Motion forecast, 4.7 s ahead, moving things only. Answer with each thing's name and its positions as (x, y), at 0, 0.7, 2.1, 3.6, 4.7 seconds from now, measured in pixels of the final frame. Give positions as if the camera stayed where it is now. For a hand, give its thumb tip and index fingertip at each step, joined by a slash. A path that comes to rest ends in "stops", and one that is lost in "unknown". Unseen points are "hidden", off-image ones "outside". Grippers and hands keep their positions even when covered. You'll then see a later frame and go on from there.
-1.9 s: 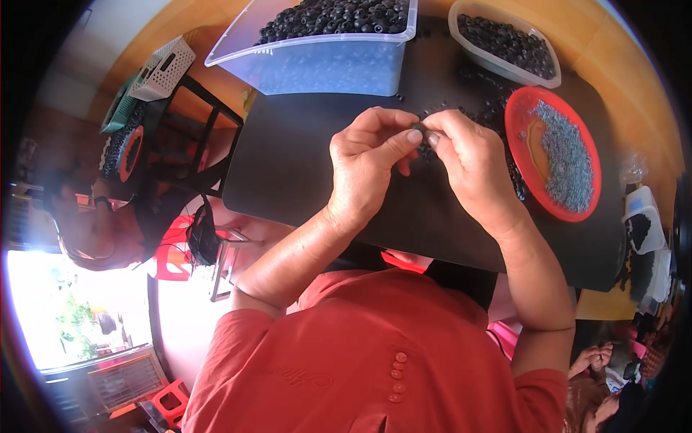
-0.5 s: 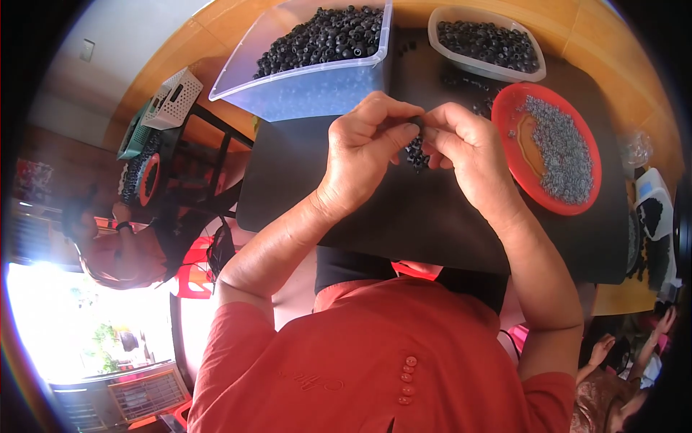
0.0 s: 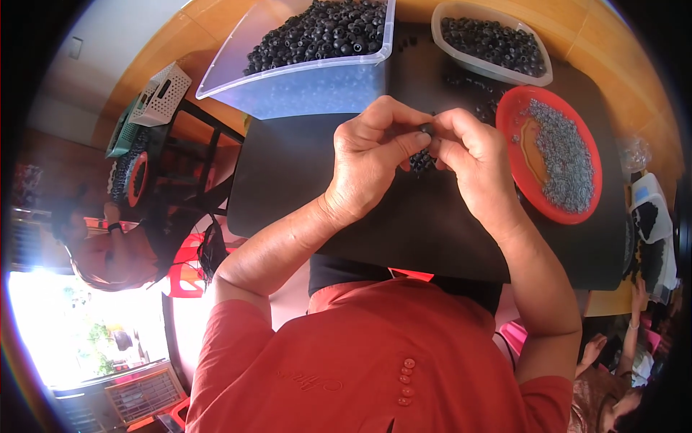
black plastic cap: (427, 130) (416, 132) (395, 106) (411, 197) (446, 138)
left hand: (422, 136)/(428, 121) (411, 140)/(417, 127) (392, 108)/(398, 101) (407, 202)/(416, 193) (443, 144)/(448, 134)
right hand: (432, 138)/(428, 132) (443, 140)/(439, 131) (455, 160)/(464, 158) (537, 115)/(536, 110) (521, 133)/(522, 128)

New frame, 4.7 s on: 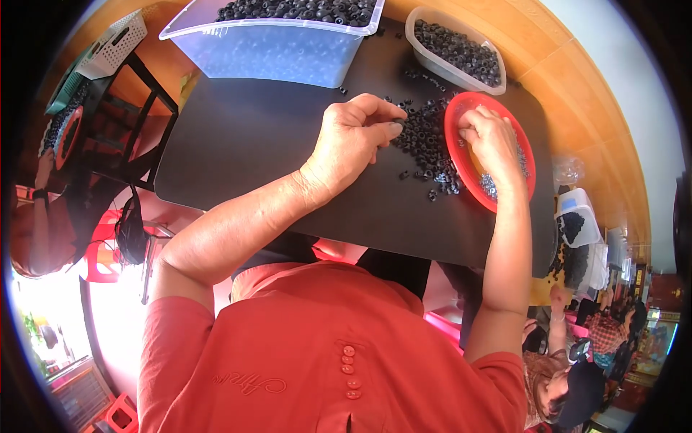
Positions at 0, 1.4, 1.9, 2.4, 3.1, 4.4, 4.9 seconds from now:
black plastic cap: (399, 121) (398, 111) (395, 113) (398, 112) (403, 111) (402, 110) (396, 100)
small silver metal pin: hidden hidden hidden hidden (462, 112) (405, 104) hidden
right hand: (464, 133)/(465, 129) (484, 136)/(485, 133) (484, 142)/(485, 137) (474, 131)/(469, 121) (467, 114)/(467, 113) (404, 101)/(411, 110) (420, 107)/(418, 109)

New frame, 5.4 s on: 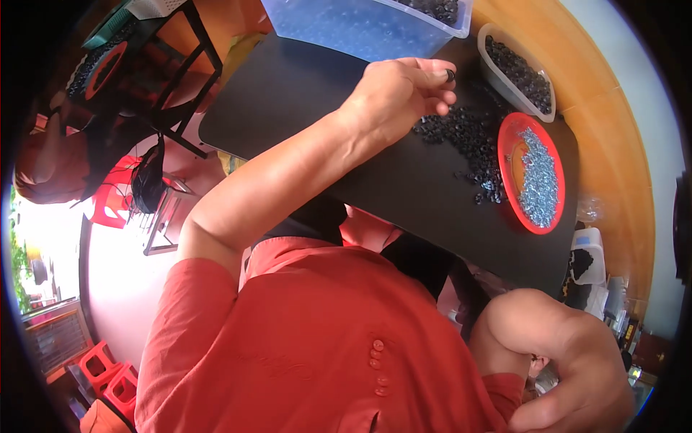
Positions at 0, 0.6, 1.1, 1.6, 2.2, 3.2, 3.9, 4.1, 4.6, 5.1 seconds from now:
black plastic cap: (450, 75) (392, 130) (393, 129) (392, 128) (394, 127) (397, 127) (422, 114) (419, 112) stops
small black plastic ring: hidden hidden (434, 132) (395, 128) (413, 116) (403, 123) hidden hidden hidden hidden
left hand: (438, 74)/(446, 74) (385, 128)/(397, 122) (388, 127)/(396, 124) (386, 126)/(394, 122) (386, 124)/(394, 120) (392, 128)/(394, 124) (414, 110)/(418, 110) (409, 107)/(416, 109) (405, 113)/(413, 110) (406, 114)/(412, 112)
right hand: outside (478, 172)/(475, 164) (440, 139)/(438, 129) (400, 129)/(394, 116) (419, 115)/(412, 107) (408, 125)/(407, 116) (432, 115)/(432, 106) (425, 123)/(426, 103) (431, 114)/(427, 108) (430, 113)/(425, 111)

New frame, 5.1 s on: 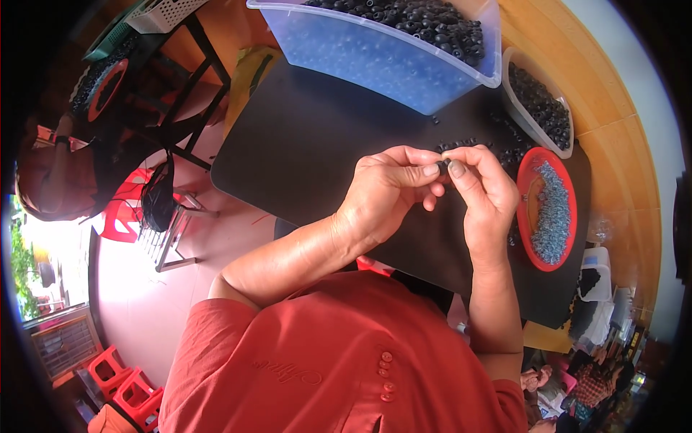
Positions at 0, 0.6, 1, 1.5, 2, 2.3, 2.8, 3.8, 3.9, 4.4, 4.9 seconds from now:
black plastic cap: (442, 166) (441, 167) (437, 166) (439, 163) (447, 165) (446, 170) (444, 158) hidden hidden (456, 173) (448, 164)
left hand: (431, 162)/(436, 159) (432, 164)/(434, 163) (430, 162)/(432, 160) (428, 160)/(434, 155) (424, 148)/(438, 161) (424, 147)/(441, 165) (424, 142)/(435, 159) (411, 130)/(427, 145) (413, 131)/(428, 144) (444, 161)/(458, 170) (436, 154)/(454, 169)
right hand: (455, 163)/(450, 159) (454, 161)/(449, 157) (449, 164)/(450, 159) (440, 172)/(446, 154) (445, 170)/(455, 154) (446, 174)/(454, 161) (440, 163)/(452, 158) (443, 140)/(449, 131) (445, 138)/(451, 131) (455, 179)/(466, 175) (479, 174)/(485, 168)

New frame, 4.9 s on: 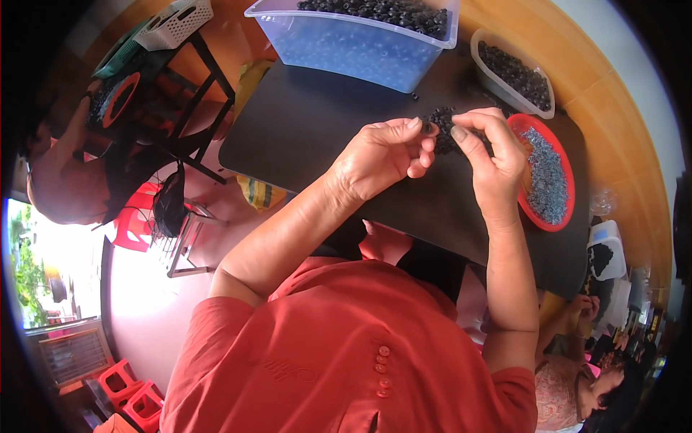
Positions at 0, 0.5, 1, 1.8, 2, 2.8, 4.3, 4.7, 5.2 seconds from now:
left hand: (413, 118)/(434, 131) (419, 126)/(429, 136) (422, 129)/(433, 139) (415, 130)/(427, 140) (413, 131)/(425, 139) (413, 133)/(419, 135) (412, 128)/(424, 131) (413, 129)/(427, 133) (420, 132)/(432, 134)
right hand: (455, 130)/(459, 123) (439, 141)/(440, 127) (441, 141)/(436, 126) (537, 171)/(537, 162) (538, 163)/(538, 151) (529, 165)/(533, 164) (515, 155)/(516, 151) (510, 158)/(510, 154) (454, 130)/(455, 116)

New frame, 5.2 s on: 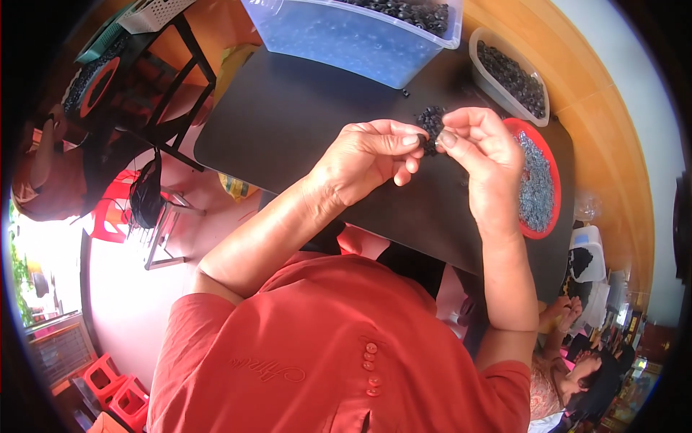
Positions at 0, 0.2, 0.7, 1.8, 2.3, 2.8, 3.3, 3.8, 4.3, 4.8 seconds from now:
black plastic cap: (422, 140) (420, 136) (422, 135) hidden (420, 67) (474, 109) (464, 116) (464, 120) (465, 118) (468, 115)
small black plastic ring: (405, 93) (405, 93) (405, 93) hidden (450, 80) (480, 112) (473, 119) (468, 124) hidden hidden
small silver metal pin: (440, 134) (424, 126) hidden hidden hidden hidden hidden hidden hidden hidden
left hand: (410, 133)/(422, 135) (408, 132)/(416, 132) (410, 129)/(415, 133) (436, 178)/(441, 178) (412, 63)/(421, 71) (465, 102)/(469, 108) (456, 108)/(463, 113) stops
right hand: (447, 134)/(449, 119) (430, 129)/(431, 114) (436, 127)/(438, 119) (415, 97)/(422, 92) (453, 86)/(457, 83) (480, 116)/(485, 109) (475, 126)/(482, 120) (472, 131)/(478, 123) (475, 124)/(476, 116) (477, 122)/(479, 114)

